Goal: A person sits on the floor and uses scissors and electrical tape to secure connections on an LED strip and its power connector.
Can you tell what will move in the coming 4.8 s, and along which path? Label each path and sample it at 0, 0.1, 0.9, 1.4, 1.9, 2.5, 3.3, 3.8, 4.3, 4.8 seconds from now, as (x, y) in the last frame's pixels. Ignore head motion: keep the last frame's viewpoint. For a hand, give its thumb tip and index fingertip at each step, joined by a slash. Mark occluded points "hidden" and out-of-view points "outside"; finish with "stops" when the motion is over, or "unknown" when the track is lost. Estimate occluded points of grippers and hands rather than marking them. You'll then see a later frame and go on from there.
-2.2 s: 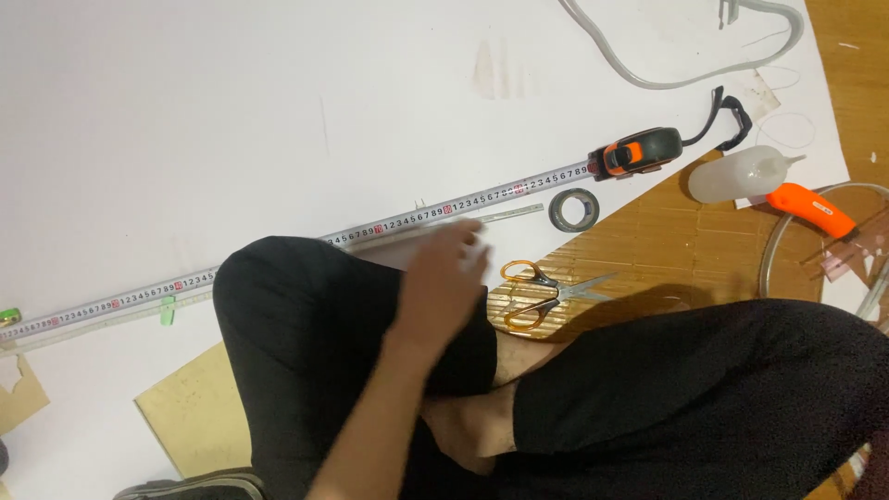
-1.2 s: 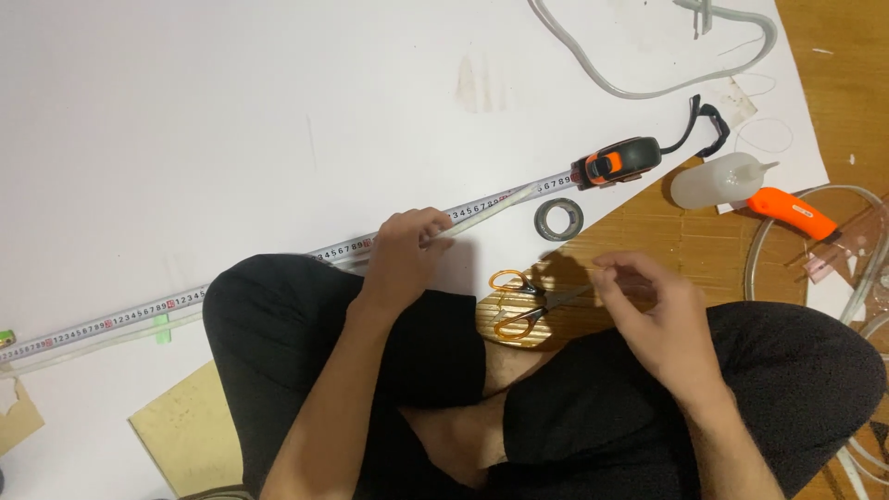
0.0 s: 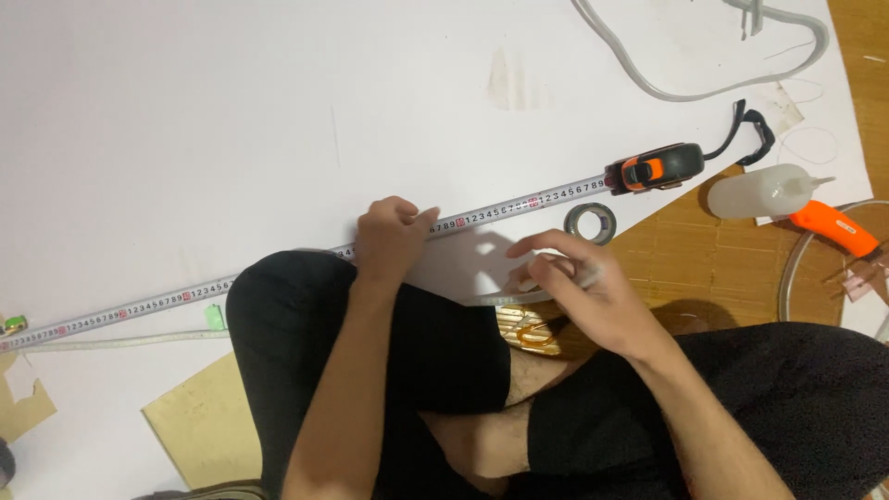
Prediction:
clear LED strip: (479, 300) (481, 300) (490, 307) (490, 302) (545, 285) (487, 308) (467, 302) (473, 299) stops
small white two-pin connector: hidden hidden (458, 201) (497, 244) (507, 269) (483, 270) (522, 367) (520, 358) (513, 353) (508, 347)
left hand: (430, 213)/(410, 215) (435, 216)/(415, 219) (449, 205)/(453, 206) (488, 244)/(497, 234) (510, 291)/(523, 264) (471, 280)/(475, 266) (521, 388)/(496, 406) (517, 375)/(489, 394) (514, 370)/(483, 391) (508, 361)/(479, 384)
right hand: (536, 262)/(509, 248) (535, 276)/(512, 257) (570, 318)/(571, 311) (572, 240)/(537, 288) (531, 287)/(509, 282) (589, 383)/(561, 384) (556, 387)/(559, 390) (548, 374)/(536, 370) (536, 374)/(535, 375) (532, 367)/(524, 368)

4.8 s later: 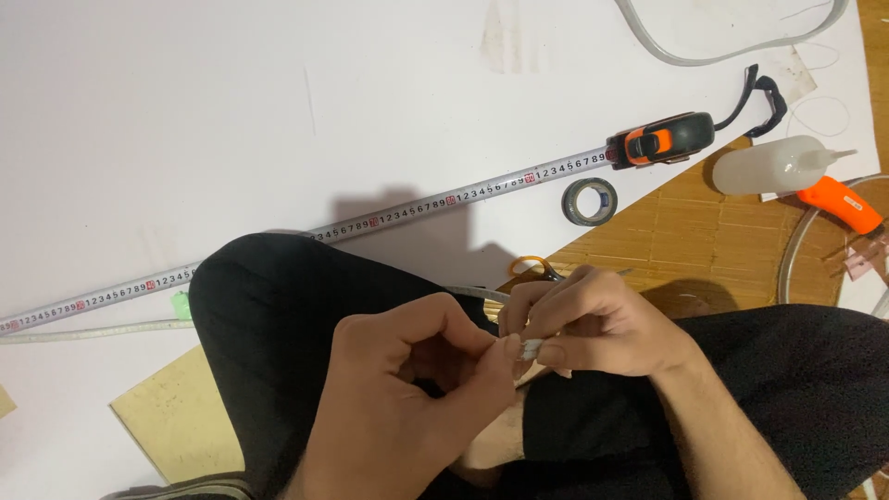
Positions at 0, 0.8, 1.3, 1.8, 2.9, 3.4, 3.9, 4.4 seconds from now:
small white two-pin connector: (513, 342) (516, 343) (516, 339) (518, 339) (537, 356) (555, 375) (562, 388) (565, 389)
left hand: (514, 359)/(483, 386) (520, 362)/(486, 390) (515, 357)/(486, 387) (517, 359)/(486, 389) (534, 382)/(502, 398) (545, 401)/(507, 413) (560, 417)/(509, 426) (552, 416)/(510, 430)
right hand: (538, 361)/(529, 362) (541, 361)/(533, 364) (538, 357)/(535, 364) (541, 359)/(528, 361) (549, 375)/(557, 394) (566, 400)/(574, 410) (559, 417)/(574, 418) (579, 412)/(564, 412)

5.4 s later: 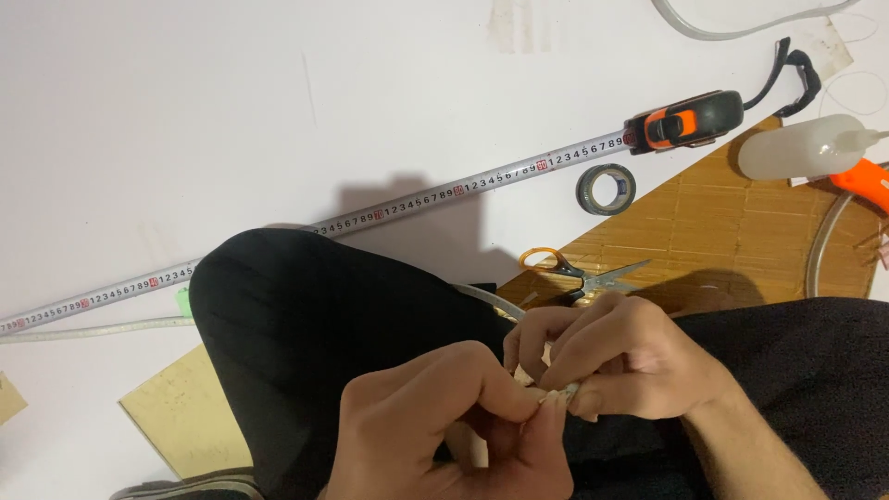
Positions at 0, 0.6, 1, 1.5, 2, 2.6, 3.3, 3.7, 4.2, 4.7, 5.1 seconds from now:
clear LED strip: (483, 296) (490, 291) (497, 288) (503, 287) (504, 284) (503, 288) stops
small white two-pin connector: (553, 397) (557, 401) (544, 398) (528, 393) (524, 348) (520, 309) (558, 386) (566, 395) (559, 392) (551, 384) (559, 398)
left hand: (541, 419)/(499, 454) (546, 418)/(504, 450) (528, 429)/(499, 435) (520, 430)/(492, 427) (519, 377)/(515, 360) (518, 332)/(512, 320) (552, 421)/(510, 420) (557, 425)/(518, 429) (554, 424)/(511, 428) (544, 422)/(494, 428) (557, 423)/(507, 433)
right hand: (573, 414)/(561, 412) (571, 413)/(554, 413) (563, 412)/(547, 409) (546, 407)/(540, 405) (549, 376)/(542, 379) (547, 344)/(539, 356) (580, 408)/(558, 390) (583, 411)/(558, 396) (577, 407)/(553, 392) (559, 400)/(549, 387) (581, 409)/(569, 406)

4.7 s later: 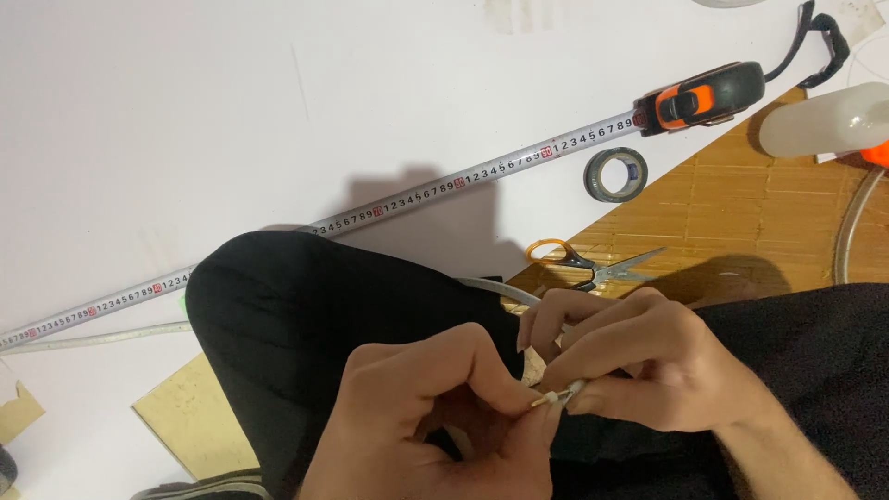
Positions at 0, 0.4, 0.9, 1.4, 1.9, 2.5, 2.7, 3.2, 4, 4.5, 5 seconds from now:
small white two-pin connector: (551, 397) (559, 414) (571, 417) (568, 416) (563, 423) (547, 423) (544, 417) (537, 393) (540, 401) (531, 411) (531, 413)
left hand: (545, 436)/(488, 448) (558, 439)/(500, 455) (566, 444)/(521, 457) (568, 445)/(518, 456) (558, 452)/(510, 468) (540, 449)/(485, 461) (531, 454)/(478, 453) (531, 438)/(490, 432) (532, 431)/(511, 450) (514, 436)/(515, 447) (502, 435)/(495, 453)
right hand: (562, 411)/(553, 397) (585, 424)/(574, 417) (592, 434)/(572, 418) (592, 431)/(569, 420) (582, 427)/(559, 415) (567, 430)/(554, 417) (567, 428)/(551, 412) (558, 415)/(553, 407) (557, 407)/(557, 407) (552, 419)/(544, 412) (549, 426)/(538, 410)

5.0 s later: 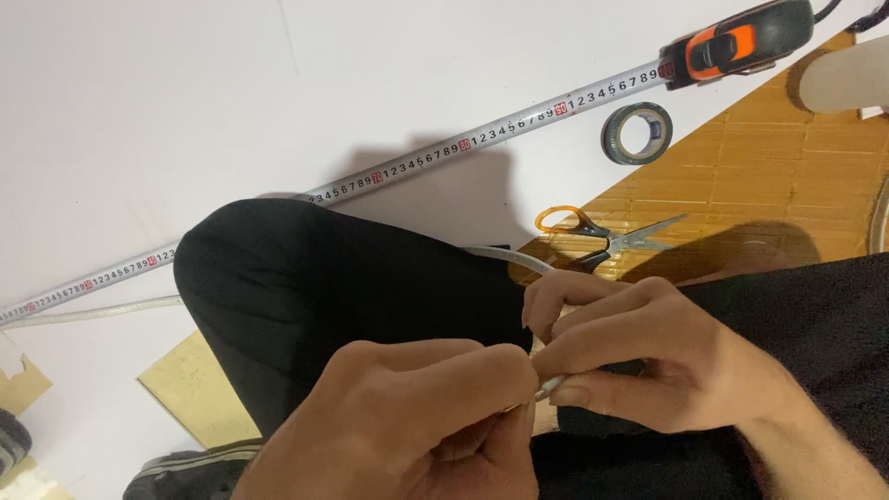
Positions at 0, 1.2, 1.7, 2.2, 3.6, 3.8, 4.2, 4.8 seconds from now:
small white two-pin connector: (531, 400) (521, 381) (528, 358) (522, 350) (526, 349) (528, 349) (532, 347) (586, 386)
left hand: (499, 423)/(488, 446) (524, 420)/(496, 430) (517, 393)/(513, 386) (512, 378)/(513, 383) (518, 374)/(499, 399) (516, 371)/(498, 397) (523, 369)/(512, 391) (584, 381)/(558, 379)
right hand: (551, 411)/(540, 394) (545, 397)/(530, 388) (560, 369)/(549, 366) (554, 369)/(554, 375) (560, 368)/(560, 375) (562, 369)/(556, 375) (563, 365)/(569, 375) (589, 404)/(579, 396)

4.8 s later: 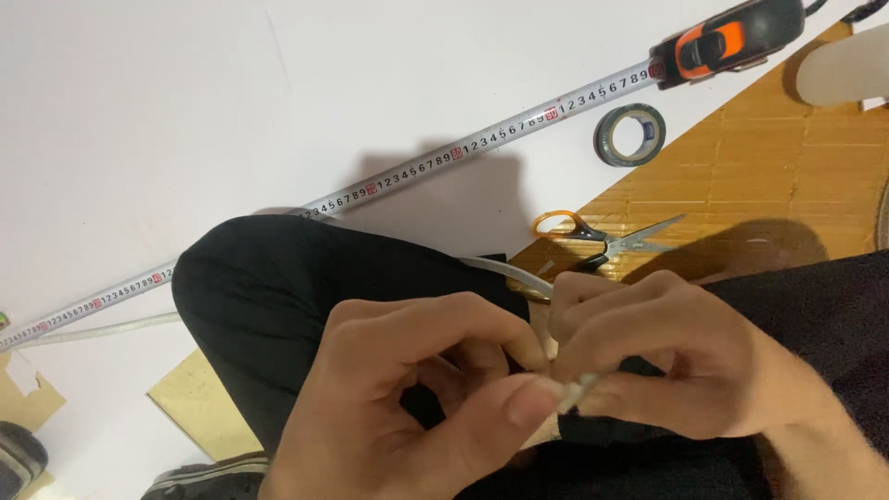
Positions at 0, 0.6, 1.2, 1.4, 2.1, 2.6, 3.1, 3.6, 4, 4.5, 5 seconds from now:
clear LED strip: (497, 267) (483, 272) (486, 270) (489, 271) (496, 270) (495, 270) (498, 273) (502, 269) (504, 269) (511, 269) (516, 273)
small white two-pin connector: (564, 397) (588, 430) (590, 425) (585, 438) (600, 469) (598, 470) (597, 483) (589, 472) (585, 475) (575, 473) (578, 481)
left hand: (554, 394)/(534, 391) (493, 397)/(529, 354) (575, 442)/(554, 431) (610, 458)/(560, 445) (599, 487)/(587, 485) (597, 484)/(576, 479) (584, 475)/(564, 486) (583, 461)/(541, 496) (581, 458)/outside (577, 458)/(539, 496) (570, 485)/(566, 488)
right hand: (571, 414)/(562, 406) (592, 425)/(572, 423) (565, 421)/(556, 393) (575, 418)/(559, 387) (566, 418)/(548, 387) (578, 429)/(550, 388) (583, 437)/(547, 412) (578, 436)/(548, 413) (575, 438)/(547, 418) (590, 436)/(546, 432) (597, 439)/(552, 443)

